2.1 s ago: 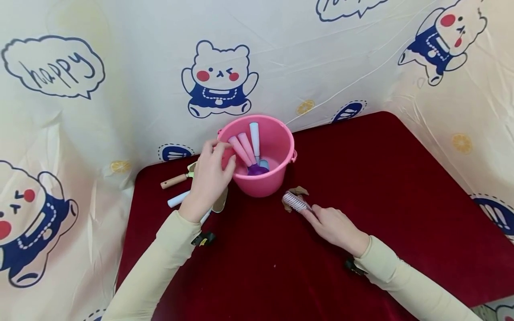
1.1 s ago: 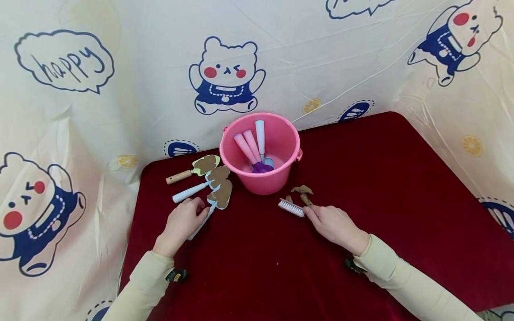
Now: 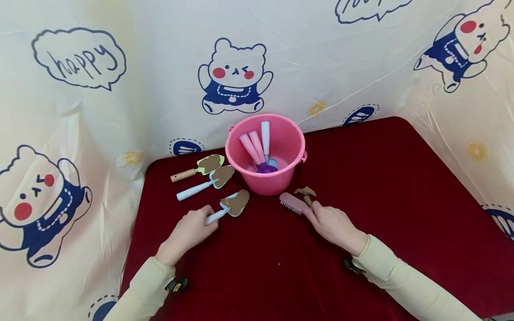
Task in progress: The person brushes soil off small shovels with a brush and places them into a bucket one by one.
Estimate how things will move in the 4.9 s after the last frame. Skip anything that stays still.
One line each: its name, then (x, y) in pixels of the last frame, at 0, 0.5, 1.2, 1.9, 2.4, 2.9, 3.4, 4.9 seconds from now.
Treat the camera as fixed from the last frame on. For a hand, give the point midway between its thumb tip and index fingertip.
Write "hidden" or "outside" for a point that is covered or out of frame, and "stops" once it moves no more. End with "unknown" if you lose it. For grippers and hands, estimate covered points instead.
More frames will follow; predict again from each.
pink scrubbing brush: (297, 205) (289, 207) (286, 208) (289, 201) (288, 202) (288, 201) (287, 201) (284, 205)
light blue toy shovel: (226, 210) (259, 221) (273, 209) (274, 209) (272, 208) (270, 206) stops
left hand: (207, 221) (236, 231) (255, 221) (256, 223) (252, 223) stops
right hand: (303, 215) (296, 218) (289, 223) (291, 219) stops

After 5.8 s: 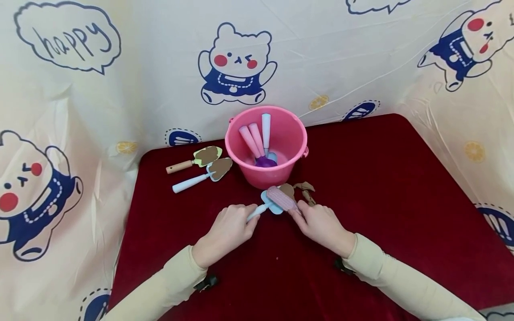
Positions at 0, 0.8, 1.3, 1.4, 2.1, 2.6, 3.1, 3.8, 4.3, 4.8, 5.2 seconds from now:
pink scrubbing brush: (284, 202) (288, 201) (289, 200) (292, 197) (293, 195) (291, 196) (290, 200) (294, 193) (287, 201) (286, 205) (297, 192)
right hand: (288, 216) (292, 215) (293, 213) (296, 210) (295, 210) (294, 212) (295, 214) (297, 208) (292, 214) (293, 216) (301, 207)

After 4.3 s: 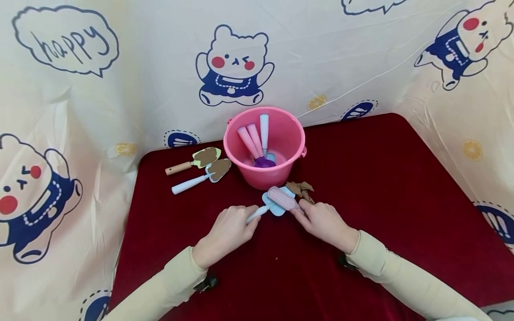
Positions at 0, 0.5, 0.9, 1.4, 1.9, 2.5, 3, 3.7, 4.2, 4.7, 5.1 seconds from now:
pink scrubbing brush: (285, 202) (285, 205) (295, 192) (296, 192) (283, 202) (284, 200) (297, 192) (300, 204) (294, 208) (293, 212) (295, 208)
right hand: (291, 214) (292, 216) (299, 207) (298, 207) (290, 214) (290, 213) (303, 208) (301, 214) (298, 220) stops

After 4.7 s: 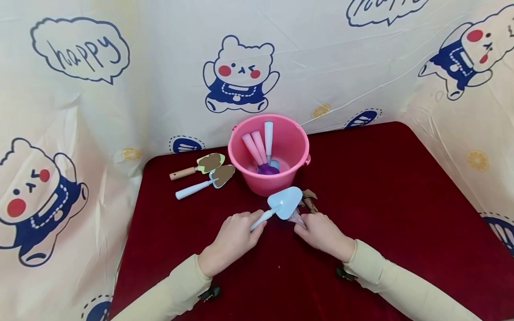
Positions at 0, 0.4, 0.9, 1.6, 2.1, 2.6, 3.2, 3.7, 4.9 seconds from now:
pink scrubbing brush: (296, 218) (299, 214) (304, 212) (300, 216) (309, 199) (305, 204) (305, 205) (303, 207) (300, 212)
light blue toy shovel: (275, 209) (276, 208) (279, 210) (279, 205) (273, 208) (253, 163) (247, 156) (241, 157) (247, 164)
left hand: (256, 222) (256, 223) (259, 224) (261, 221) (252, 220) (224, 181) (229, 158) (225, 141) (189, 180)
right hand: (297, 228) (299, 225) (303, 224) (301, 227) (314, 218) (314, 224) (312, 225) (310, 226) (308, 228)

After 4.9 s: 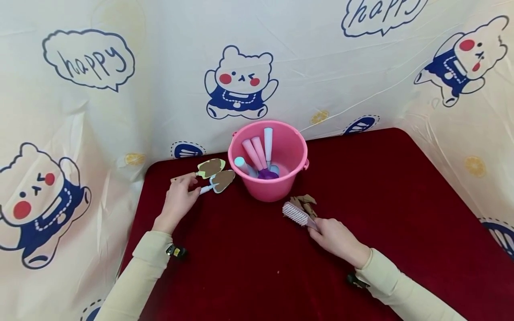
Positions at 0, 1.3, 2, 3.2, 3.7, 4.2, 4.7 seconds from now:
pink scrubbing brush: (299, 216) (299, 214) (297, 213) (299, 210) (298, 206) (289, 215) (287, 218)
pale blue toy shovel: (212, 186) (209, 189) (218, 203) (258, 223) (272, 222) stops
left hand: (189, 185) (192, 198) (196, 213) (233, 233) (249, 232) (252, 230) (254, 231)
right hand: (307, 232) (305, 224) (303, 224) (305, 219) (304, 216) (294, 227) (291, 234)

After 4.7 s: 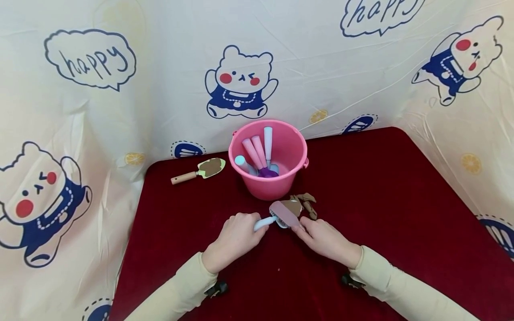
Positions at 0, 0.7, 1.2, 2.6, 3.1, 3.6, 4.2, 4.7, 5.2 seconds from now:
pink scrubbing brush: (287, 216) (289, 212) (289, 211) (285, 210) (285, 208) stops

